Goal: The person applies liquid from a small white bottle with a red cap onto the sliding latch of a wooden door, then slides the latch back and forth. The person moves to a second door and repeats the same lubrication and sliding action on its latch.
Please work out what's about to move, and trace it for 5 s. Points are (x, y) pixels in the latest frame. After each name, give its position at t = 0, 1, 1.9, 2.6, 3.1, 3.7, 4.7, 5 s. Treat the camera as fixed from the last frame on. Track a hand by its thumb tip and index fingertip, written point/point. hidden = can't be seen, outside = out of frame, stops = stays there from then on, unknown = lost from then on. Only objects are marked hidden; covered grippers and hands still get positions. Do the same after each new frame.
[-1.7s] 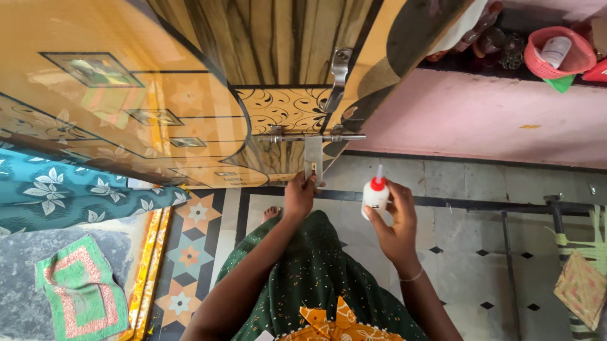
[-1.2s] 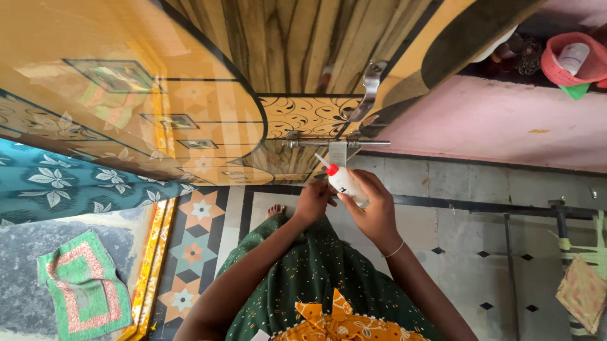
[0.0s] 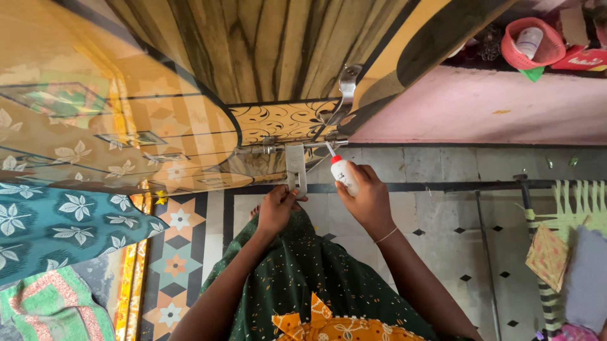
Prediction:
small white bottle with red cap: (343, 174) (342, 170) (353, 170) (334, 179) (300, 172) (298, 179) (249, 184) (248, 181)
metal sliding latch bolt with flat handle: (294, 152) (298, 149) (302, 140) stops
left hand: (294, 191)/(297, 195) (298, 173)/(296, 160) (294, 176)/(293, 141) (290, 185)/(284, 145) (267, 192)/(255, 159) (293, 213)/(297, 190) (253, 200)/(236, 167) (253, 197)/(239, 165)
right hand: (339, 182)/(348, 162) (338, 180)/(349, 158) (348, 178)/(360, 157) (331, 188)/(337, 165) (296, 182)/(301, 160) (294, 189)/(300, 165) (295, 200)/(298, 172) (301, 196)/(304, 169)

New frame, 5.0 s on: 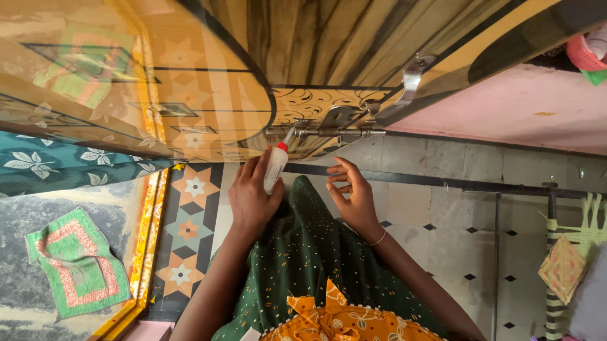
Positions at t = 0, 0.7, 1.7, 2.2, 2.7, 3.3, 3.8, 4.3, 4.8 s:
left hand: (280, 181)/(269, 147) (276, 183)/(265, 148) (273, 179)/(267, 145) (274, 176)/(265, 141) (271, 180)/(265, 146) (272, 176)/(263, 143) (275, 178)/(267, 145) (274, 168)/(267, 138) (273, 183)/(266, 150)

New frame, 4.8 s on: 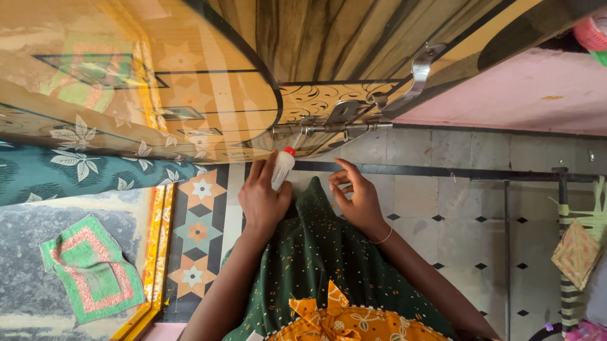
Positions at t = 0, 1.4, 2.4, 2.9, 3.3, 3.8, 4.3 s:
small white bottle with red cap: (283, 167) (283, 161) (247, 209) (241, 221) (239, 221) (253, 212) (257, 210)
metal sliding latch bolt with flat handle: (339, 122) (339, 122) (334, 131) (325, 133) (324, 133) (351, 132) (345, 132)
left hand: (282, 181)/(274, 148) (286, 176)/(274, 145) (272, 219)/(257, 196) (266, 225)/(248, 206) (262, 222)/(244, 207) (275, 216)/(258, 198) (277, 213)/(258, 197)
right hand: (331, 186)/(335, 158) (335, 189)/(339, 162) (350, 128)/(342, 132) (318, 143)/(311, 147) (316, 134)/(314, 149) (342, 134)/(341, 148) (334, 134)/(334, 147)

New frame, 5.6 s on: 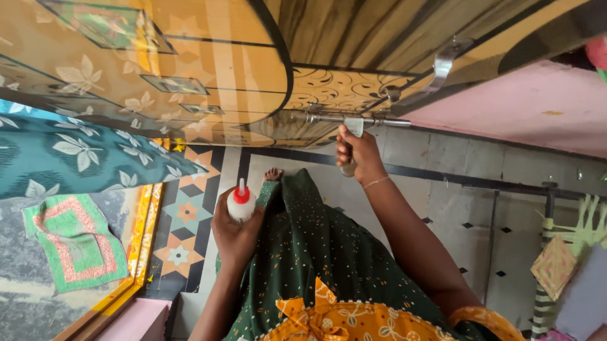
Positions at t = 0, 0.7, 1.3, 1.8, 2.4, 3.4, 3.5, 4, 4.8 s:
small white bottle with red cap: (241, 204) (252, 204) (259, 212) (256, 207) (246, 191) (246, 193) (243, 193) (242, 197) (238, 196)
metal sliding latch bolt with flat handle: (354, 125) (340, 127) (358, 126) (362, 128) (333, 126) (363, 127) (364, 126) (360, 126) (358, 124)
left hand: (259, 210)/(241, 192) (274, 207)/(255, 189) (279, 216)/(261, 198) (277, 210)/(258, 193) (267, 193)/(249, 178) (266, 195)/(248, 179) (265, 197)/(248, 182) (263, 200)/(247, 186) (260, 198)/(242, 184)
right hand: (341, 127)/(342, 140) (326, 127)/(326, 140) (346, 127)/(344, 141) (348, 128)/(349, 142) (318, 127)/(320, 141) (350, 129)/(351, 142) (351, 129)/(352, 142) (340, 149)/(349, 147) (335, 131)/(351, 128)

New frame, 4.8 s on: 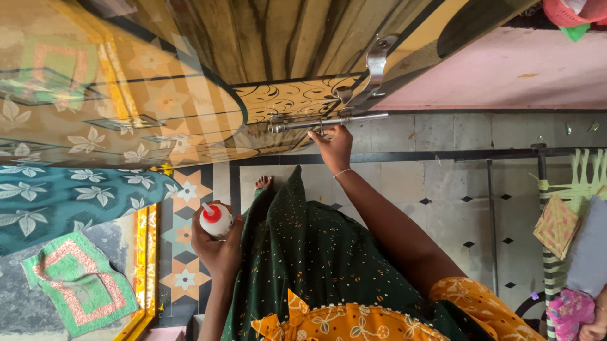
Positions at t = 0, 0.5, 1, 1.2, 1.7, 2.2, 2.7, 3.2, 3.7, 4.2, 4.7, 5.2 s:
small white bottle with red cap: (215, 219) (215, 221) (217, 224) (217, 225) (219, 225) (213, 229) (213, 226) (209, 230) (212, 224) (214, 225) (227, 224) (229, 227)
metal sliding latch bolt with flat handle: (330, 122) (331, 122) (332, 122) (330, 124) (325, 125) (302, 128) (300, 127) (299, 131) (298, 130) (313, 128) (330, 125) (332, 124)
left hand: (238, 217)/(218, 206) (237, 217)/(216, 207) (239, 222)/(219, 210) (239, 222)/(220, 212) (239, 223)/(219, 212) (234, 226)/(212, 215) (233, 223)/(212, 213) (230, 224)/(207, 215) (231, 220)/(211, 210) (234, 223)/(214, 212) (246, 223)/(226, 211) (248, 226)/(228, 215)
right hand: (308, 133)/(324, 127) (314, 144)/(332, 125) (317, 141)/(332, 126) (315, 146)/(326, 137) (306, 153)/(320, 153) (287, 155)/(302, 153) (286, 155)/(297, 151) (285, 142)/(286, 140) (285, 138)/(287, 147) (299, 137)/(303, 144) (316, 134)/(320, 137) (316, 132)/(321, 136)

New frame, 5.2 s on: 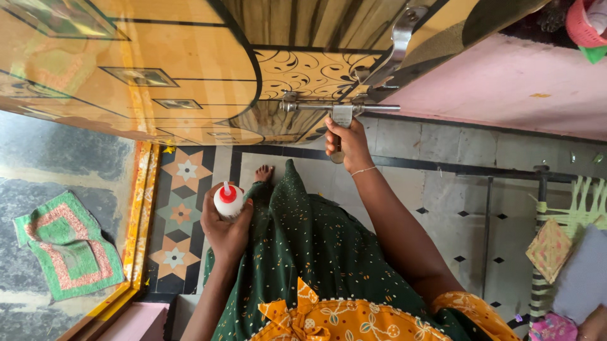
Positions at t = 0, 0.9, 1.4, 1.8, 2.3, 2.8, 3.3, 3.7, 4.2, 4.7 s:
small white bottle with red cap: (229, 200) (231, 204) (233, 202) (223, 203) (219, 190) (219, 182) (216, 185) (211, 193) (225, 188) (227, 189)
metal sliding latch bolt with flat handle: (342, 113) (317, 113) (335, 114) (339, 116) (339, 112) (342, 113) (339, 114) (315, 114) (313, 113) (340, 114)
left hand: (248, 201)/(229, 188) (249, 203)/(231, 190) (253, 203)/(235, 189) (244, 201)/(225, 187) (241, 192)/(222, 178) (240, 184)/(219, 170) (237, 187)/(217, 173) (234, 188)/(214, 181) (247, 183)/(233, 175) (249, 185)/(234, 176)
right hand: (326, 119)/(330, 124) (301, 121)/(306, 124) (320, 121)/(325, 125) (318, 135)/(326, 134) (317, 127)/(331, 124) (319, 120)/(336, 125) (315, 140)/(332, 141) (296, 145)/(317, 149) (294, 130)/(313, 131) (319, 135)/(333, 131)

